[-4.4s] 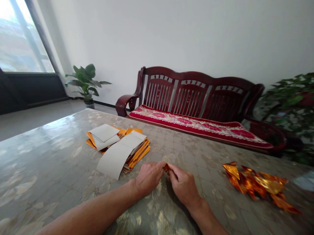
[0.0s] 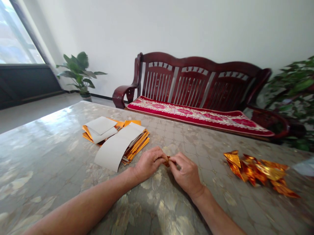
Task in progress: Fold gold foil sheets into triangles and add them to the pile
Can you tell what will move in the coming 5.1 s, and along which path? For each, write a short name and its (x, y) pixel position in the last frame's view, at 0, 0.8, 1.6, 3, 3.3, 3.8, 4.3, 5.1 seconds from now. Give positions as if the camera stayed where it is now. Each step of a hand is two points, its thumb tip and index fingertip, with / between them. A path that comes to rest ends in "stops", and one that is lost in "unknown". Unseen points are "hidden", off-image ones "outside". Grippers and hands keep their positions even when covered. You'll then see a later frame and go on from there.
left hand: (165, 159)/(167, 163) (159, 157)/(168, 157) (164, 161)/(163, 163) (161, 167)/(164, 169) (161, 157)/(164, 160) (162, 154)/(164, 159) (158, 154)/(162, 156) (157, 154)/(163, 156)
right hand: (171, 160)/(169, 163) (173, 163)/(164, 160) (173, 161)/(168, 160) (171, 164)/(165, 167) (173, 160)/(168, 153) (171, 162)/(167, 161) stops

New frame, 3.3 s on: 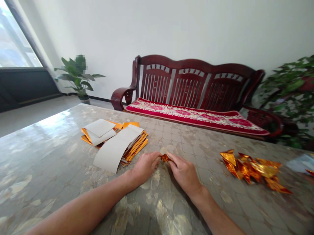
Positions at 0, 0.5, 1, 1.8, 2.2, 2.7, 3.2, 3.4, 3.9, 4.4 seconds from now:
folded gold foil triangle: (164, 158) (163, 157) (163, 157) (163, 157) (163, 156) (191, 141) (238, 147) (245, 152) (240, 156) (238, 158)
left hand: (159, 158)/(162, 161) (160, 154)/(162, 159) (156, 155)/(160, 157) (155, 155)/(161, 157) (156, 155)/(161, 155) (156, 153)/(159, 146) (157, 156)/(163, 155) (158, 156)/(164, 156) (158, 158)/(164, 157) (158, 160)/(165, 158)
right hand: (171, 160)/(166, 154) (169, 162)/(165, 162) (171, 161)/(166, 161) (173, 161)/(167, 161) (175, 160)/(167, 159) (199, 149)/(195, 146) (247, 154)/(246, 150) (255, 158)/(254, 155) (251, 159)/(251, 157) (253, 158)/(255, 154)

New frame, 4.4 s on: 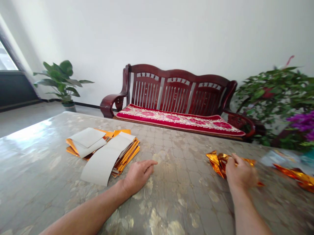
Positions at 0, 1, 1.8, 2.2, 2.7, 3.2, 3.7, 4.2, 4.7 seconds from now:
gold foil sheet with white back: (100, 166) (102, 170) (91, 163) (140, 154) (162, 171) (160, 158) (161, 156) stops
left hand: (151, 167)/(157, 165) (120, 162)/(124, 144) (106, 146)/(115, 140) (143, 139)/(146, 142) (159, 165)/(166, 159) (151, 159)/(159, 158) (152, 165)/(156, 166) (155, 166)/(155, 168) (153, 163)/(154, 166)
right hand: (234, 157)/(235, 154) (187, 159)/(183, 157) (187, 159)/(183, 157) (172, 162)/(170, 153) (169, 160)/(173, 150) (174, 167)/(166, 163) (167, 168)/(163, 166) (167, 167)/(164, 167) (170, 163)/(170, 169)

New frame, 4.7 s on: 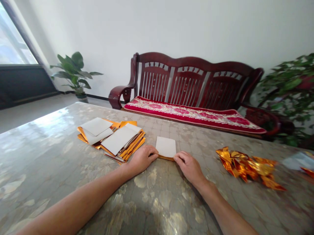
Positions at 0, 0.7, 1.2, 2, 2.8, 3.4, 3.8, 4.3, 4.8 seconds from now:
gold foil sheet with white back: (166, 148) (165, 150) (165, 150) (164, 149) (165, 149) (165, 149) (165, 150) (163, 149) (157, 152)
left hand: (157, 155)/(158, 158) (157, 154)/(154, 158) (155, 154)/(154, 157) (156, 154)/(153, 157) (157, 156)/(161, 152) (159, 166)/(162, 159) (157, 167)/(161, 157) (156, 168)/(157, 166) (163, 174)/(165, 174)
right hand: (175, 156)/(175, 162) (175, 157)/(176, 163) (172, 157)/(175, 163) (171, 157)/(175, 161) (172, 157)/(174, 156) (170, 166)/(164, 161) (176, 170)/(168, 161) (182, 165)/(175, 156) (181, 156)/(180, 151)

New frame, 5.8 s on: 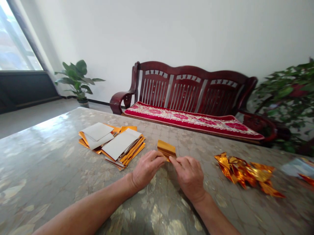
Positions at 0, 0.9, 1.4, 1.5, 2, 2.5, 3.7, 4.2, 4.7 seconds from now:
gold foil sheet with white back: (166, 150) (166, 156) stops
left hand: (164, 163)/(167, 161) (159, 160)/(158, 165) (157, 161)/(155, 166) (156, 162)/(154, 166) (157, 162)/(153, 166) (158, 161)/(152, 163) (161, 164)/(162, 164) (160, 175)/(162, 174) (152, 174)/(154, 173)
right hand: (177, 163)/(170, 157) (173, 163)/(171, 167) (173, 164)/(174, 169) (173, 164)/(174, 169) (174, 165)/(175, 170) (173, 166)/(176, 170) (173, 166)/(176, 167) (170, 173)/(166, 170) (179, 177)/(173, 172)

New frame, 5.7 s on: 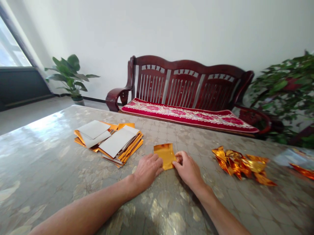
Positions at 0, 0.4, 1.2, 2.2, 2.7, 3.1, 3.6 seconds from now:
gold foil sheet with white back: (165, 156) (161, 162) (166, 160) (164, 155) stops
left hand: (162, 168)/(160, 167) (164, 162)/(169, 149) (158, 160)/(162, 159) (158, 161)/(157, 165) (157, 159)/(153, 160) (157, 158)/(151, 160) (156, 159)/(155, 155)
right hand: (176, 161)/(176, 156) (171, 162)/(167, 155) (175, 161)/(171, 161) (170, 164)/(169, 166) (171, 162)/(170, 163) (171, 162)/(169, 163) (170, 162)/(170, 159)

